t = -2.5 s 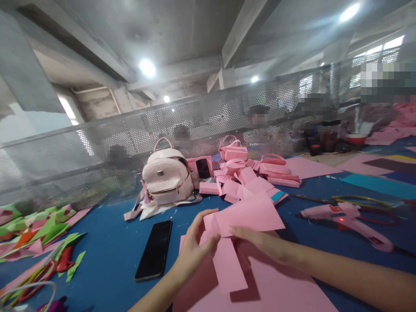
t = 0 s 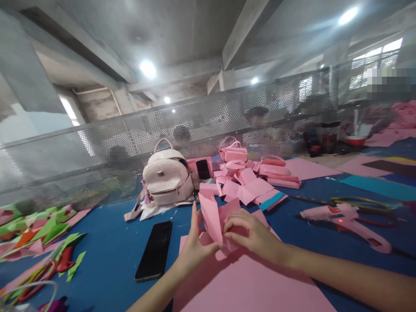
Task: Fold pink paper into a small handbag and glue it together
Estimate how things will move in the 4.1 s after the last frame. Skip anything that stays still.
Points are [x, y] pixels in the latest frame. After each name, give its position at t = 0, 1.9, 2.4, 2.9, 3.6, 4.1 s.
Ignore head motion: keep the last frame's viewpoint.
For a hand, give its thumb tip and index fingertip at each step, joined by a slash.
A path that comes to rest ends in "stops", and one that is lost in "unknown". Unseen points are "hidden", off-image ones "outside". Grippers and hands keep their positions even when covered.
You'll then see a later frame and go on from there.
pink folded paper bag: [218, 225] [221, 221] [220, 219] [218, 215] [220, 216] [217, 215]
left hand: [223, 240]/[198, 201] [213, 234]/[215, 238] unknown
right hand: [228, 232]/[228, 237] [240, 230]/[235, 234] [237, 221]/[235, 230] [242, 219]/[229, 217] [239, 228]/[231, 233] [239, 224]/[237, 231]

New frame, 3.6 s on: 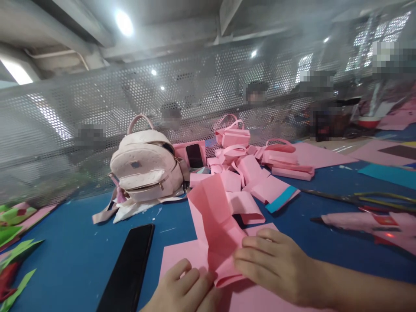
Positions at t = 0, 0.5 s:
left hand: [214, 281]/[217, 284] [206, 289]/[216, 281]
right hand: [252, 265]/[237, 265] [249, 250]/[244, 258]

